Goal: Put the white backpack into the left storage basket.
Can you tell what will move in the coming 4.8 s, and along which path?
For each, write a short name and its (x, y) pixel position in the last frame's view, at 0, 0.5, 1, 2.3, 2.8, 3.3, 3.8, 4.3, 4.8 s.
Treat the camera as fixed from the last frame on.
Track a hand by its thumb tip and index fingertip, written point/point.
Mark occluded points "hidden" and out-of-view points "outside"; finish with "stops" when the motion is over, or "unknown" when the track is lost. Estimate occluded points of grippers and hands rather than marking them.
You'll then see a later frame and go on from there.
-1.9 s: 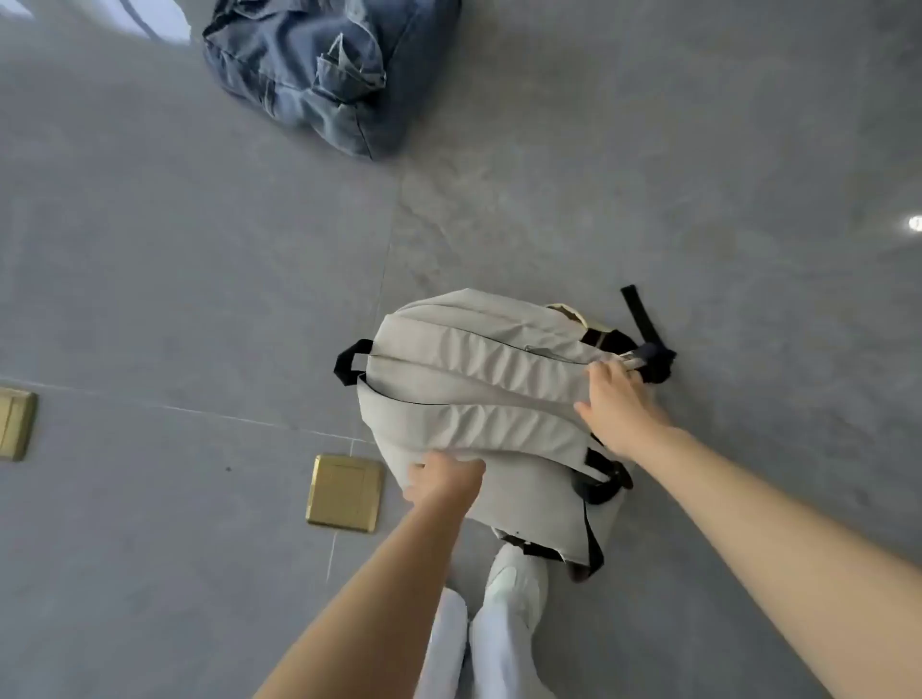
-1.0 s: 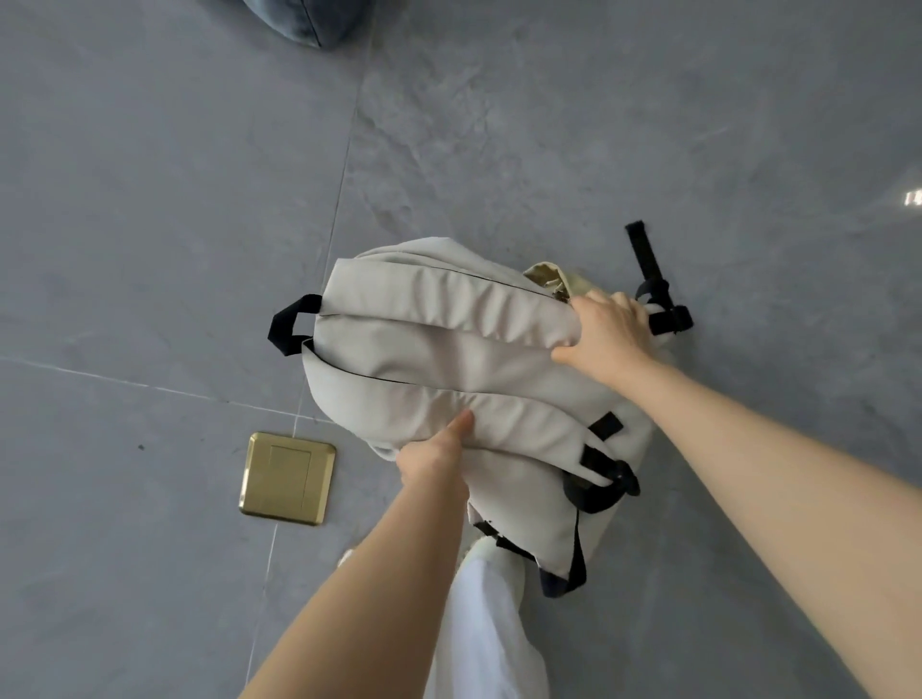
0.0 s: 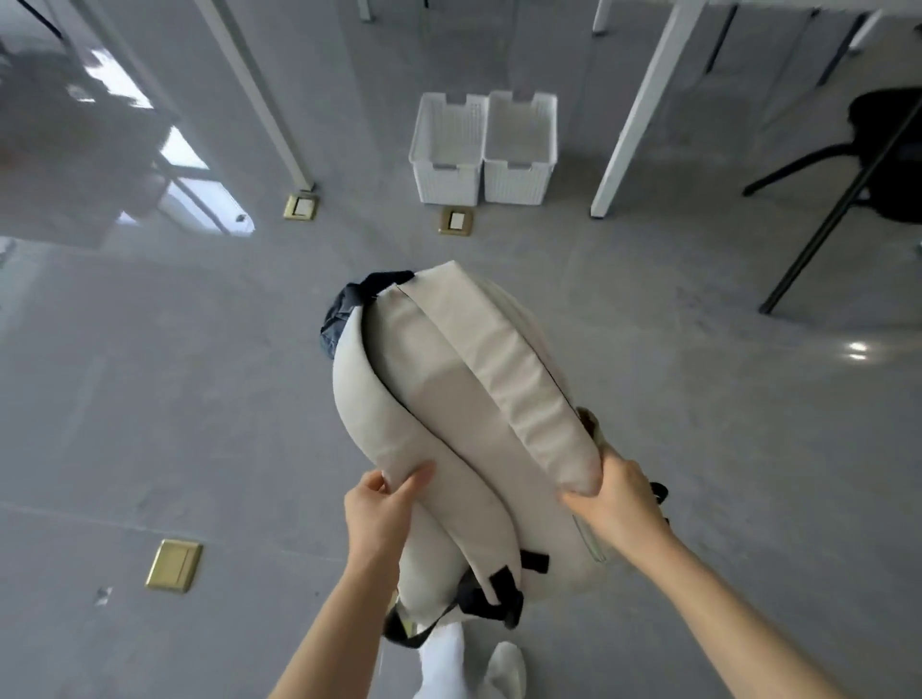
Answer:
white backpack: (468, 432) (442, 221) (477, 87) (424, 108) (423, 126) (434, 110) (436, 106) (440, 64) (453, 75)
left hand: (433, 467)/(424, 478) (401, 233)/(396, 236) (445, 82)/(436, 118) (395, 78)/(386, 94) (403, 103)/(388, 105) (423, 90)/(407, 84) (451, 109)/(425, 77) (434, 129)/(432, 132) (441, 136)/(444, 133)
right hand: (562, 492)/(582, 456) (543, 277)/(581, 234) (558, 89)/(573, 67) (431, 79)/(440, 76) (431, 105)/(439, 105) (396, 65)/(408, 78) (419, 56)/(425, 57) (441, 18)/(450, 23) (466, 48)/(472, 49)

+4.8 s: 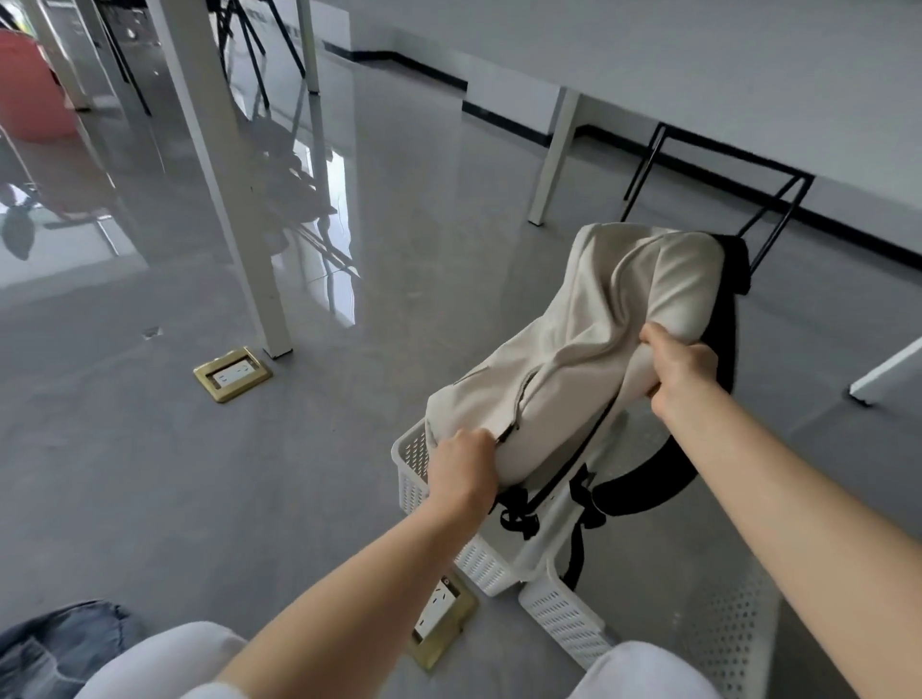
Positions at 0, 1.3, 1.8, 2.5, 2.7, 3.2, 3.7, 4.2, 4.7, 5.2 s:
white backpack: (576, 360) (507, 400) (520, 413) (571, 417) (566, 399) (520, 407) (509, 419) (491, 417) stops
left hand: (468, 463)/(480, 459) (501, 315)/(457, 292) (507, 356)/(499, 351) (590, 306)/(581, 325) (565, 263)/(538, 291) (509, 303)/(499, 276) (510, 363)/(514, 359) (477, 350)/(483, 338) (477, 334)/(482, 325) (488, 332)/(495, 321)
right hand: (638, 332)/(650, 339) (499, 405)/(504, 390) (554, 378)/(564, 399) (642, 346)/(639, 360) (655, 297)/(653, 343) (630, 314)/(604, 322) (649, 349)/(660, 317) (617, 399)/(620, 412) (633, 281)/(636, 308) (552, 432)/(570, 412)

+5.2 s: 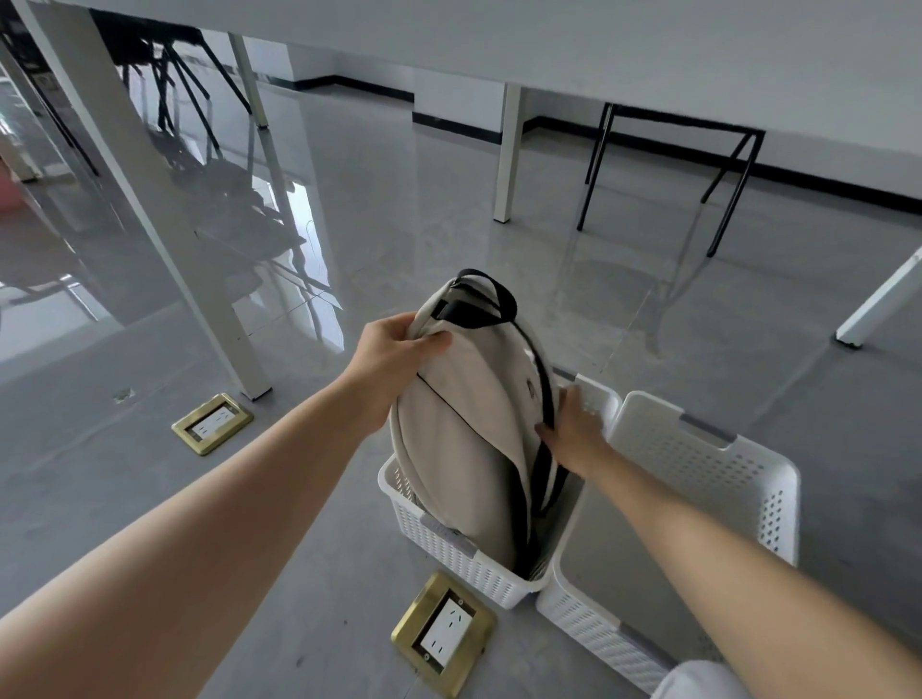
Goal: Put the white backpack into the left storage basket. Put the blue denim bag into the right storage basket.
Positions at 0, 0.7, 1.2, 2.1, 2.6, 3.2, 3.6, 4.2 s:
white backpack: (468, 425) (523, 433) (539, 435) (420, 434) (406, 453) (479, 451) stops
blue denim bag: (68, 697) (68, 697) (68, 697) (68, 697) (68, 697) (68, 697) (68, 697) outside
left hand: (448, 341)/(455, 328) (522, 431)/(502, 328) (495, 468)/(522, 445) (393, 439)/(370, 447) (370, 449)/(358, 433) outside outside outside
right hand: (540, 431)/(555, 407) (580, 319)/(564, 318) (639, 382)/(577, 333) (444, 391)/(462, 364) (419, 407)/(434, 393) (169, 691)/(188, 663) outside outside

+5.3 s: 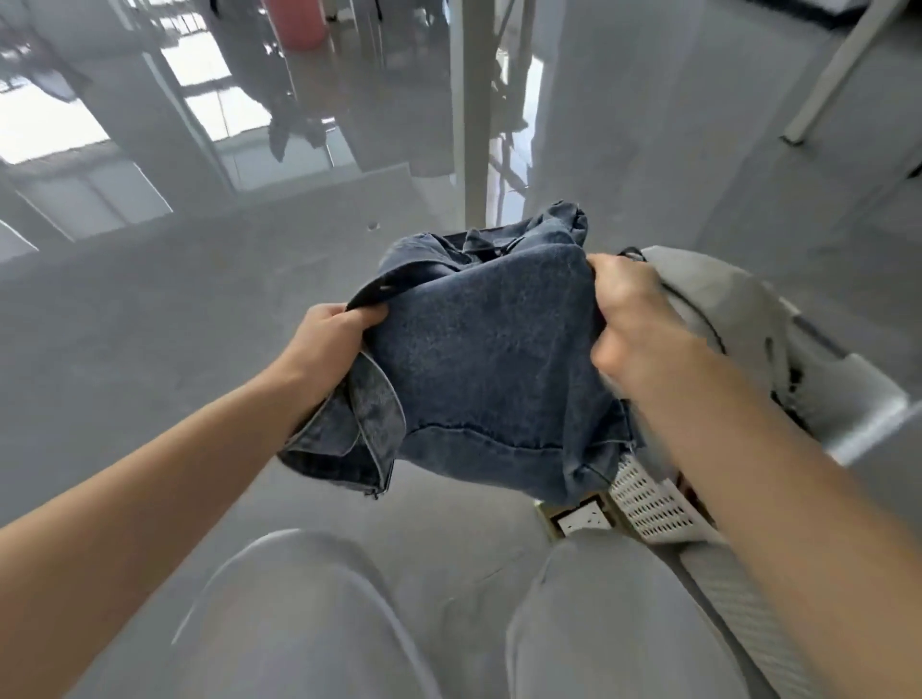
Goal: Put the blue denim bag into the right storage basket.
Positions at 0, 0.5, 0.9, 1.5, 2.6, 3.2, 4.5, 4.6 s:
blue denim bag: (483, 353) (730, 387) (883, 484) (904, 538) outside outside outside outside
left hand: (385, 311)/(394, 325) (663, 283)/(685, 312) (831, 366)/(853, 375) (865, 527)/(875, 477) (831, 565)/(785, 456) outside/(913, 521) outside/(910, 623) outside
right hand: (571, 271)/(576, 271) outside outside outside outside outside outside outside

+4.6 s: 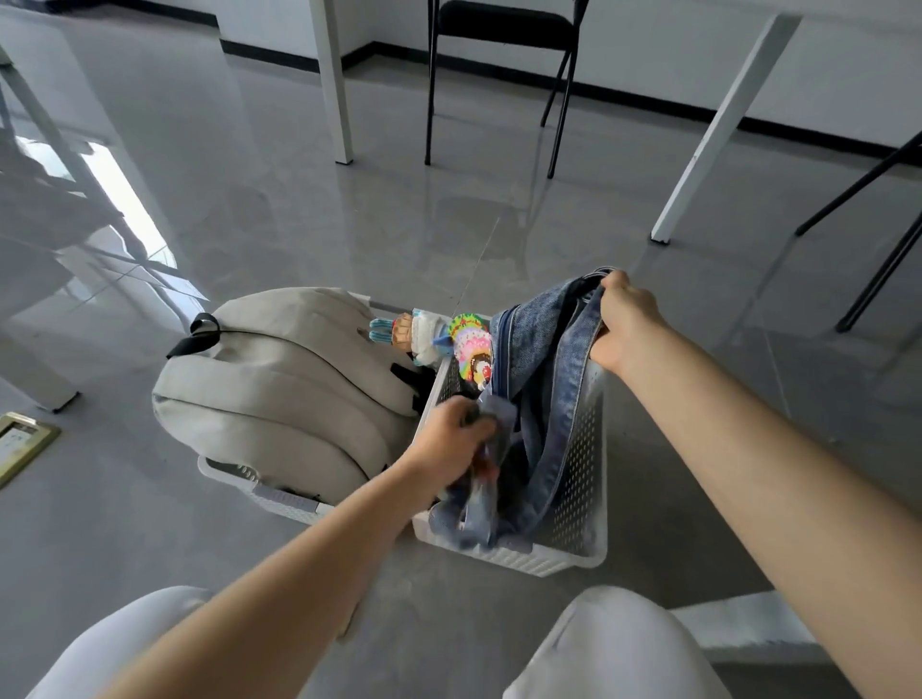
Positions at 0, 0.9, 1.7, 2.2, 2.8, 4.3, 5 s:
blue denim bag: (526, 411) (520, 422) (527, 432) (544, 447) (525, 458) (539, 431) (554, 433)
left hand: (487, 422)/(486, 427) (409, 337)/(417, 310) (450, 346)/(424, 324) (497, 463)/(503, 452) (497, 482)/(501, 465) (490, 456)/(473, 457) (534, 468)/(510, 466)
right hand: (606, 284)/(595, 296) (581, 333)/(589, 343) (602, 375)/(594, 388) (619, 378)/(616, 384) (551, 331)/(567, 378) (561, 335)/(560, 325) (571, 320)/(568, 302)

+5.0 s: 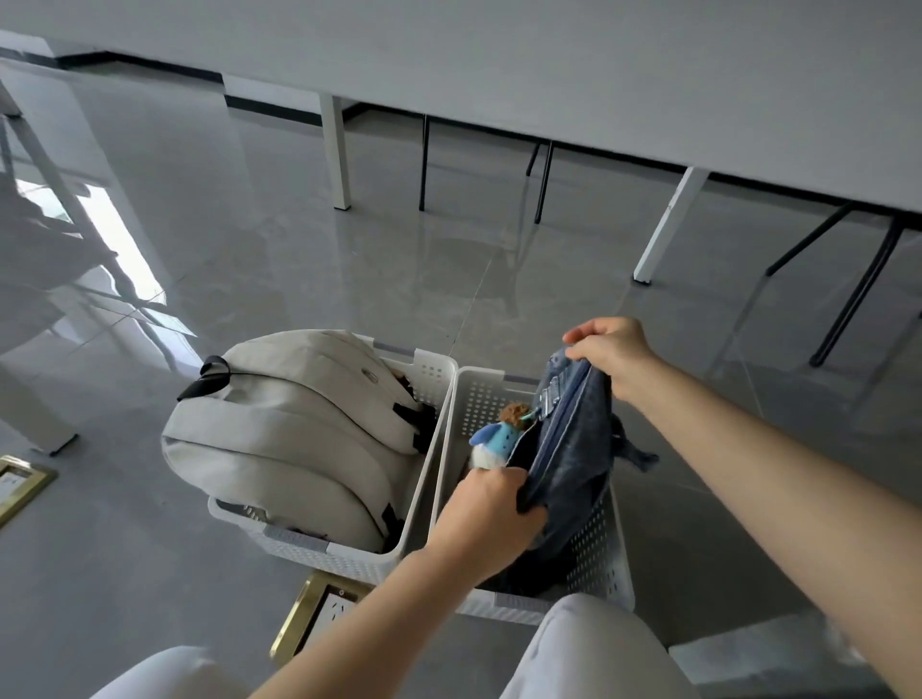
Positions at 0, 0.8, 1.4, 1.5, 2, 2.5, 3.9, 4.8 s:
blue denim bag: (559, 468) (520, 484) (522, 491) (515, 472) (471, 468) (457, 461) (441, 463) (438, 470)
left hand: (543, 503)/(520, 502) (536, 441)/(527, 444) (512, 450)/(492, 457) (496, 419)/(477, 422) (454, 343)/(457, 358) (404, 339)/(401, 353) (391, 348)/(393, 364) (386, 357)/(392, 367)
right hand: (570, 361)/(567, 346) (535, 338)/(534, 376) (580, 383)/(578, 382) (547, 349)/(552, 345) (490, 450)/(488, 408) (583, 412)/(610, 434) (498, 447)/(501, 405) (490, 544)/(485, 521)

